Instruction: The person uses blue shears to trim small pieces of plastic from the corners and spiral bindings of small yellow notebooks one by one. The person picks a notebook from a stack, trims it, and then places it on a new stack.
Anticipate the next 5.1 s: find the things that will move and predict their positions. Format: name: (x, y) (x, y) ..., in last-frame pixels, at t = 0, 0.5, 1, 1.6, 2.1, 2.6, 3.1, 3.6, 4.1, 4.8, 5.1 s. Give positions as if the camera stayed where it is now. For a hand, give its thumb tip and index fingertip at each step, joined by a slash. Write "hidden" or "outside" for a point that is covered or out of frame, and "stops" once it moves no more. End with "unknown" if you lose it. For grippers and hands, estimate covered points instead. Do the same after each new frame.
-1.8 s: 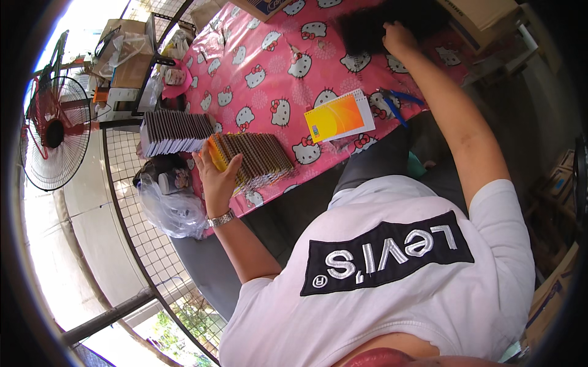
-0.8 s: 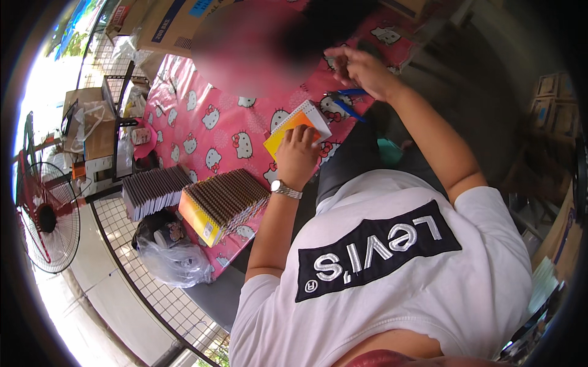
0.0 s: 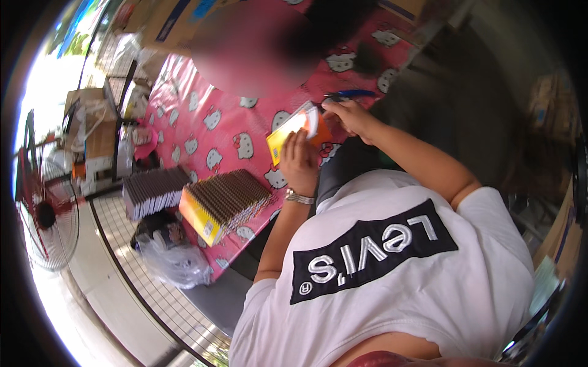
small dark grey pad: (367, 59) (367, 59) (367, 59) (367, 59) (367, 59) (367, 59) (367, 59) (367, 59) (358, 69) (314, 108) (305, 118)
yellow-orange notebook: (294, 131) (295, 129) (276, 135) (243, 145) (291, 127) (290, 127) (298, 125) (298, 122) (297, 127) (306, 129) (305, 130)
loose yellow-orange cover: hidden hidden (312, 86) (277, 72) (309, 120) stops
left hand: (310, 143)/(306, 129) (305, 137)/(304, 128) (270, 144)/(263, 133) (237, 165)/(231, 156) (286, 135)/(281, 126) (298, 129)/(292, 120) (314, 124)/(303, 121) (308, 135)/(303, 125) (302, 134)/(296, 124) (310, 133)/(297, 123) (296, 132)/(285, 123)
right hand: (326, 109)/(327, 116) (314, 114)/(314, 106) (314, 160)/(305, 147) (306, 88)/(305, 78) (329, 95)/(325, 85) (316, 119)/(307, 107) (329, 119)/(318, 114) (318, 127)/(311, 115) (356, 87)/(351, 71) (322, 119)/(309, 115) (315, 121)/(303, 116)

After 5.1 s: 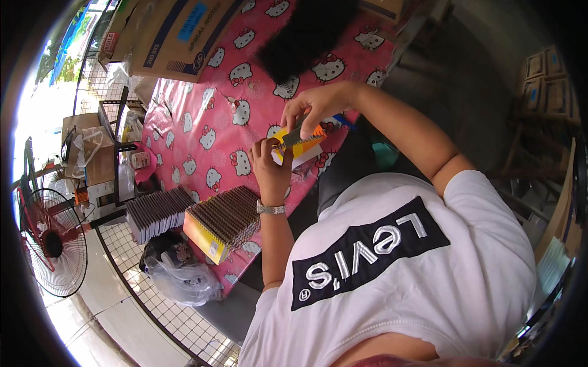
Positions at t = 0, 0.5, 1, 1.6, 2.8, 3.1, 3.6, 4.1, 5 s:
blue-handled shears: (343, 120) (343, 120) (343, 120) (301, 157) (277, 175) (328, 108) (341, 105) stops
small dark grey pad: (294, 136) (290, 123) (349, 64) stops
yellow-orange notebook: (298, 145) (292, 144) (295, 134) (291, 132) (260, 136) (186, 243) (202, 240) stops
stack of unbound notebooks: (302, 153) (302, 153) (302, 153) (302, 153) (302, 153) (302, 153) (291, 152) (315, 166) (297, 141)
loose yellow-orange cover: (301, 139) (301, 139) (301, 139) (301, 139) (301, 139) (301, 139) (299, 139) (322, 166) (308, 153)
left hand: (289, 149)/(277, 141) (277, 151)/(268, 145) (272, 153)/(266, 148) (274, 149)/(265, 144) (247, 174)/(243, 167) (192, 262)/(185, 260) (218, 257)/(213, 256) (312, 172)/(315, 166) (303, 163)/(266, 146)
right hand: (304, 136)/(293, 133) (298, 132)/(291, 124) (339, 116)/(331, 95) (321, 162)/(305, 135) (303, 165)/(291, 148) (341, 108)/(334, 89) (286, 130)/(284, 117) (322, 155)/(333, 145) (321, 146)/(308, 109)

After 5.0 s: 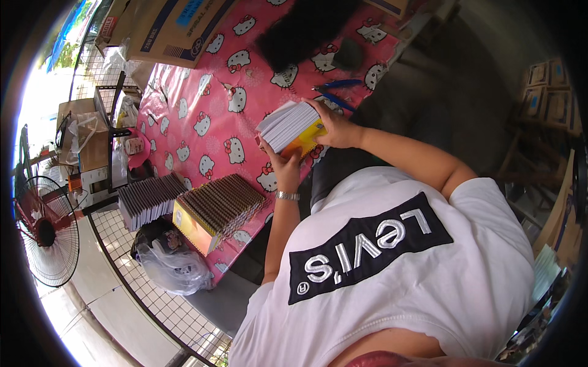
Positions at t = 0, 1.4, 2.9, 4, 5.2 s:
stack of unbound notebooks: (292, 130) (314, 131) stops
left hand: (298, 153)/(261, 135) (309, 140)/(305, 129) (304, 136)/(304, 128) (291, 125)/(293, 113) (316, 124)/(314, 114)
right hand: (316, 137)/(305, 99) (295, 96)/(308, 86) (328, 80)/(320, 78) (324, 94)/(315, 91) (329, 120)/(319, 104)

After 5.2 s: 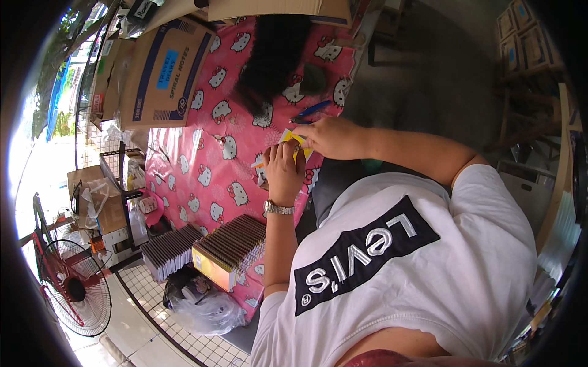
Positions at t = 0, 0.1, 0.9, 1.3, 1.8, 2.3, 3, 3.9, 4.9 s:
blue-handled shears: (311, 112) (311, 112) (311, 112) (311, 112) (311, 112) (311, 112) (273, 173) (316, 127) (321, 108)
small dark grey pad: (313, 79) (313, 79) (300, 132) (296, 133) (279, 138) (324, 68) stops
yellow-orange notebook: (286, 151) (285, 152) (291, 152) (291, 153) (287, 150) (286, 144) (282, 142) (189, 288) (209, 268)
yellow-orange notebook: hidden hidden hidden hidden (285, 171) (285, 171) (285, 171) (285, 171) (284, 157)
left hand: (299, 152)/(294, 143) (300, 153)/(294, 146) (298, 153)/(287, 146) (292, 155)/(281, 147) (277, 157)/(269, 153) (265, 165)/(262, 159) (267, 165)/(264, 158) (178, 301)/(171, 293) (293, 174)/(282, 166)
right hand: (308, 146)/(295, 133) (301, 140)/(293, 131) (309, 134)/(297, 136) (309, 136)/(298, 136) (288, 131)/(279, 139) (318, 113)/(308, 94) (298, 180)/(279, 159) (296, 112)/(287, 102) (256, 86)/(246, 83)

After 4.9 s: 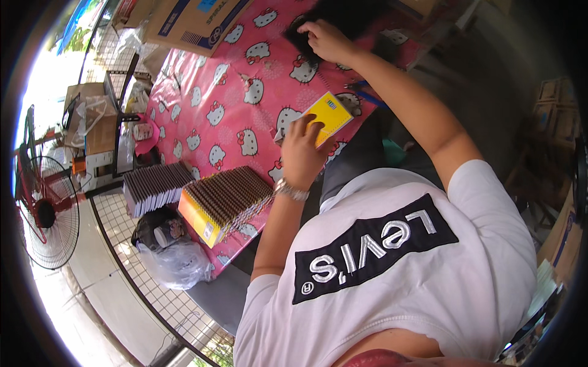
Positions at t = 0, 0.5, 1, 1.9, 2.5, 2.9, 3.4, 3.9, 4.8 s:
left hand: (324, 139)/(316, 127) (329, 129)/(327, 121) (329, 128)/(327, 122) (320, 120)/(322, 111) (320, 122)/(322, 109) (320, 114)/(322, 106) (330, 112)/(331, 104) stops
right hand: (313, 37)/(303, 30) (374, 101)/(361, 89) (365, 117)/(351, 107) (354, 108)/(349, 102) (351, 98)/(341, 97) (355, 106)/(346, 96) (358, 110)/(350, 103) (359, 111)/(349, 105) (369, 68)/(367, 53)

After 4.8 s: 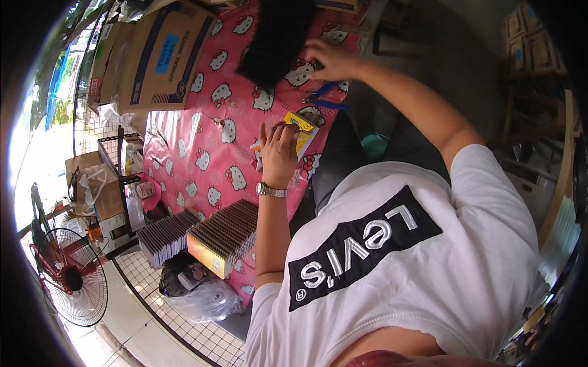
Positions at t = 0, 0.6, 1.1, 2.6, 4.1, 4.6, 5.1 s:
blue-handled shears: (324, 97) hidden hidden (288, 121) (346, 51) stops
small dark grey pad: (320, 61) (301, 116) (294, 127) hidden hidden (318, 82) (318, 82)
yellow-orange notebook: (292, 134) (295, 136) (295, 138) (283, 131) (207, 255) stops
left hand: (295, 134)/(292, 126) (299, 140)/(288, 133) (293, 142)/(282, 133) (267, 148)/(263, 141) (213, 277)/(210, 277) (305, 145)/(297, 138) (302, 147)/(296, 140)
right hand: (316, 78)/(310, 65) (306, 119)/(295, 119) (306, 126)/(297, 126) (306, 131)/(285, 110) (264, 81)/(261, 73) (295, 68)/(281, 57) (331, 107)/(315, 99)

